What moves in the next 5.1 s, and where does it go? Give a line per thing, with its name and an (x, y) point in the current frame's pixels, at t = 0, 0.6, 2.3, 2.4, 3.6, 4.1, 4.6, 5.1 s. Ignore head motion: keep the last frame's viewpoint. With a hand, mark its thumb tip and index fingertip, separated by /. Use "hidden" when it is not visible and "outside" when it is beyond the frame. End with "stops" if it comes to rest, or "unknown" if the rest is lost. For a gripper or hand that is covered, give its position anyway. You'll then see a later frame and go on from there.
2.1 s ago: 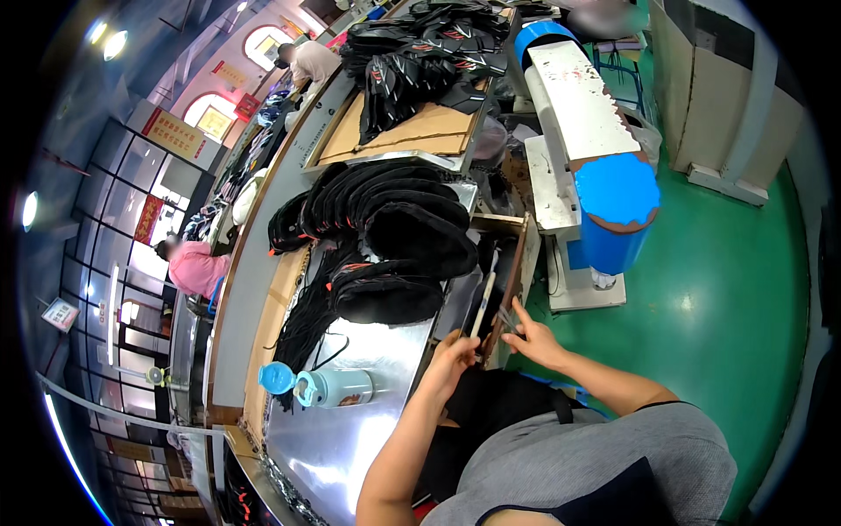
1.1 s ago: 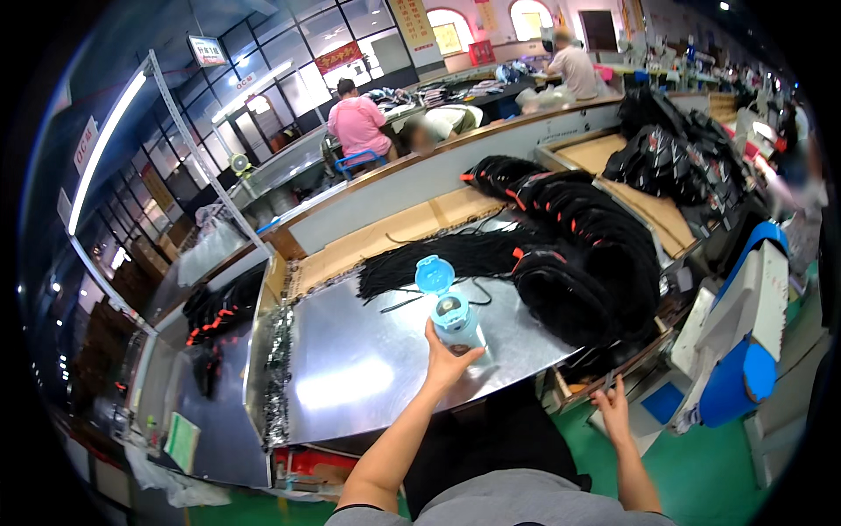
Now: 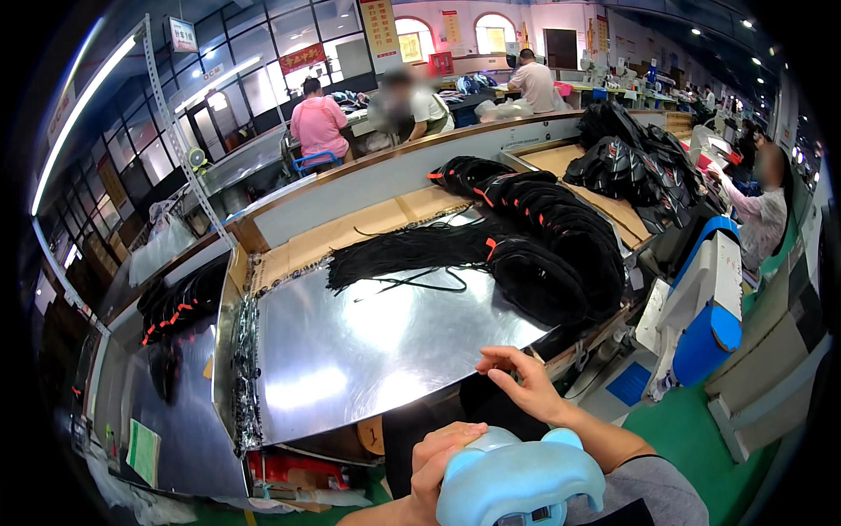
light blue water bottle: (515, 484) (498, 477) (327, 350) (312, 343) (259, 248) stops
bundle of black shoelaces: (410, 251) (410, 251) (410, 251) (410, 251) (416, 255) (408, 265) (383, 245) (372, 243)
left hand: (505, 465)/(461, 439) (500, 467)/(441, 443) (351, 358)/(311, 346) (339, 350)/(302, 340) (377, 241)/(369, 225) (387, 305)/(369, 261) (341, 287)/(327, 258) (359, 302)/(345, 261)
right hand: (492, 375)/(483, 352) (554, 406)/(448, 353) (378, 351)/(369, 326) (401, 351)/(393, 329) (459, 315)/(457, 296) (442, 294)/(441, 275) (417, 263)/(417, 250) (425, 258)/(425, 247)

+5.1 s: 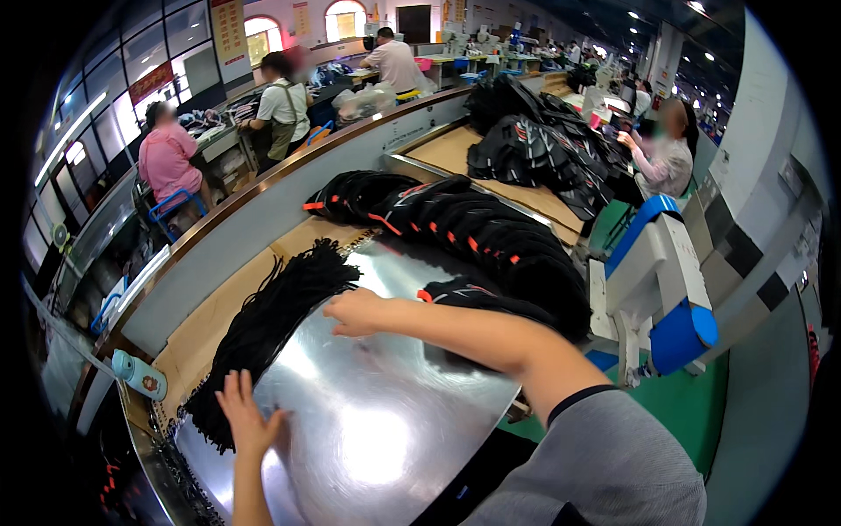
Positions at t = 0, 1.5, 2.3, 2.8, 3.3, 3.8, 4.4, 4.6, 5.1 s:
wooden drawer: hidden (541, 388) (521, 384) hidden hidden hidden hidden hidden hidden
black fur-lined shoe upper: hidden hidden hidden hidden (556, 302) (551, 330) (551, 329) (560, 335) (547, 338)
black fur-lined shoe upper: hidden hidden hidden hidden (568, 311) (562, 336) (561, 337) (568, 342) (560, 344)
small stack of black shoe uppers: (484, 302) (535, 294) (545, 310) (545, 310) hidden hidden hidden hidden hidden
left hand: (286, 414)/(246, 373) (444, 424)/(433, 403) (453, 438)/(443, 416) (441, 434)/(434, 416) (440, 429)/(432, 412) (409, 428)/(390, 414) (256, 395)/(240, 393) (238, 373)/(221, 370) (284, 424)/(266, 415)
right hand: (341, 333)/(335, 316) (538, 282)/(548, 253) (528, 381)/(533, 374) (567, 376)/(569, 360) (589, 316)/(588, 319) (587, 331)/(578, 335) (603, 338)/(591, 332) (607, 343)/(597, 338) (590, 342)/(582, 347)

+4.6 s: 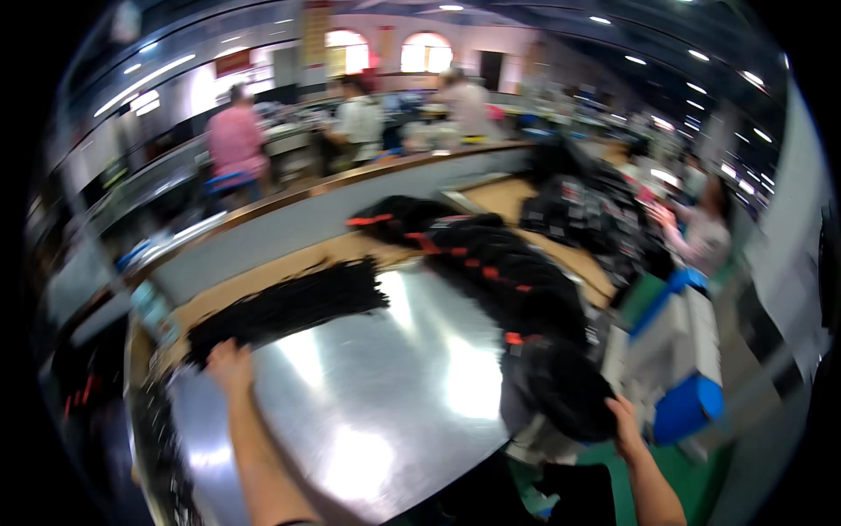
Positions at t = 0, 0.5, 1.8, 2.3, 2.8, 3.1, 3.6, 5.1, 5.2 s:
black fur-lined shoe upper: (565, 387) (550, 384) (510, 384) (602, 489) (607, 493) (607, 484) (610, 489) (600, 466) (599, 467)
black fur-lined shoe upper: (570, 392) (559, 390) (496, 353) (508, 361) stops
left hand: (246, 348)/(231, 341) (276, 407)/(262, 393) (518, 412)/(502, 396) (592, 476)/(587, 463) (570, 412)/(562, 389) (569, 406)/(566, 385) (585, 410)/(578, 403) (595, 438)/(595, 430) (593, 438)/(593, 431)
right hand: (610, 402)/(601, 396) (592, 395)/(583, 400) (549, 356)/(516, 354) (626, 466)/(616, 465) (639, 477)/(625, 483) (633, 469)/(622, 477) (631, 474)/(626, 475) (626, 449)/(619, 450) (627, 449)/(620, 449)

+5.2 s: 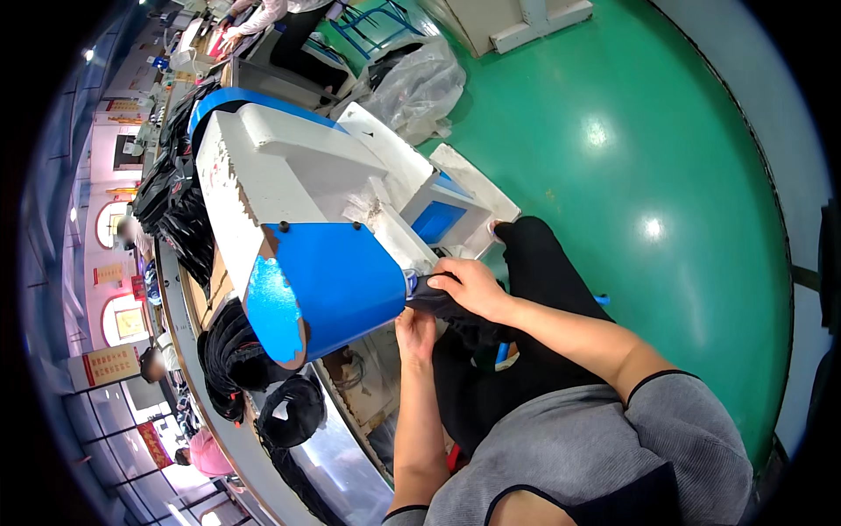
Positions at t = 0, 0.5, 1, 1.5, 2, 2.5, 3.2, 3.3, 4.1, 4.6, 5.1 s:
black fur-lined shoe upper: (449, 309) (438, 367) (446, 370) (448, 376) (418, 390) (441, 359) (455, 300) (460, 290) (509, 378) (477, 448) (488, 402)
left hand: (407, 301)/(407, 281) (385, 289)/(381, 278) (390, 251)/(368, 246) (394, 242)/(380, 230) (435, 326)/(441, 308) (415, 315)/(415, 310) (394, 305)/(389, 288) (404, 308)/(399, 284) (439, 412)/(396, 378) (479, 441)/(448, 429) (494, 384)/(470, 370)
right hand: (432, 279)/(435, 275) (459, 339)/(465, 337) (480, 330)/(487, 333) (485, 329)/(487, 331) (477, 298)/(480, 299) (442, 276)/(446, 281) (417, 259)/(426, 264) (412, 260)/(420, 259) (459, 376)/(435, 364) (498, 299)/(489, 284) (502, 305)/(490, 272)

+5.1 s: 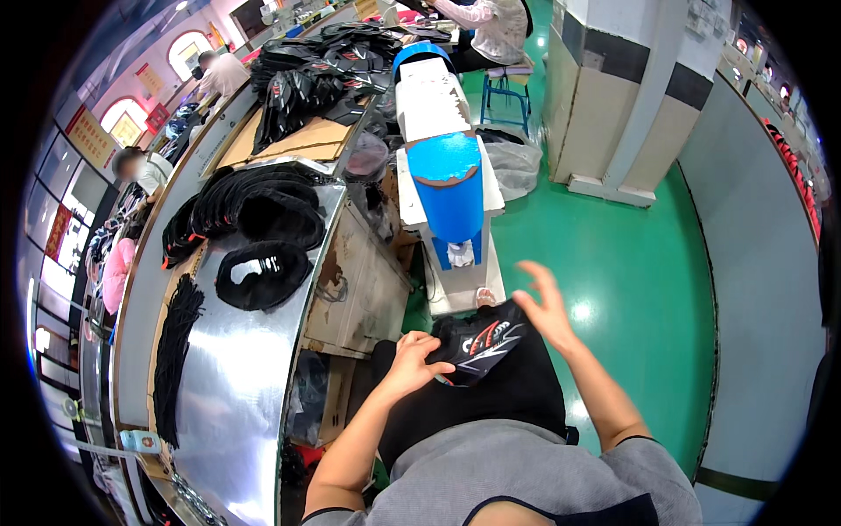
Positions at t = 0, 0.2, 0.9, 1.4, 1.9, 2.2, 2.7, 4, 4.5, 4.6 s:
black fur-lined shoe upper: (478, 343) (465, 318) (455, 287) (449, 324) (417, 271) (439, 278) (441, 283) (200, 400) stops
black fur-lined shoe upper: (263, 276) (263, 276) (263, 276) (263, 276) (263, 276) (263, 276) (263, 276) (295, 296) (475, 299) (471, 300)
left hand: (451, 370)/(439, 348) (440, 333)/(432, 317) (429, 260)/(430, 255) (396, 279)/(422, 287) (424, 283)/(412, 262) (435, 265)/(427, 249) (437, 253)/(428, 243) (330, 356)/(295, 315) (443, 281)/(445, 277) (438, 277)/(440, 274)
right hand: (510, 300)/(512, 278) (471, 316)/(469, 298) (469, 258)/(470, 260) (480, 315)/(477, 307) (455, 282)/(451, 273) (460, 273)/(460, 269) (461, 260)/(461, 258) (342, 281)/(352, 286) (487, 271)/(482, 272) (481, 270)/(477, 275)

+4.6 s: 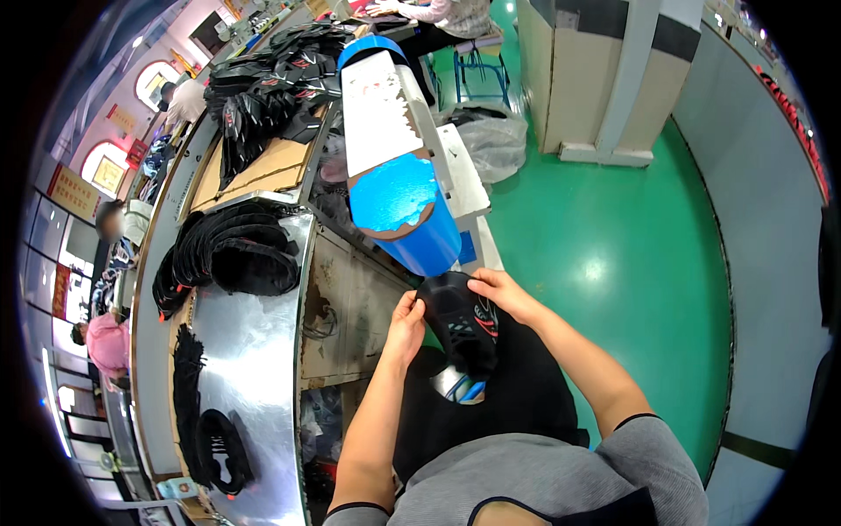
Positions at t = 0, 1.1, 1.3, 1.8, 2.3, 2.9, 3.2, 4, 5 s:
black fur-lined shoe upper: (461, 322) (463, 354) (495, 329) (450, 342) (435, 311) (454, 308) (456, 307) (415, 358) (425, 308)
left hand: (424, 300)/(426, 295) (414, 329)/(412, 316) (470, 381)/(448, 349) (428, 362)/(425, 342) (398, 281)/(401, 269) (426, 272)/(424, 264) (426, 279)/(420, 266) (363, 338)/(396, 333) (413, 285)/(413, 278)
right hand: (469, 285)/(466, 289) (487, 299)/(478, 306) (533, 300)/(517, 301) (476, 325)/(470, 299) (438, 290)/(444, 284) (464, 283)/(462, 291) (466, 286)/(463, 293) (450, 355)/(445, 346) (441, 281)/(444, 274)

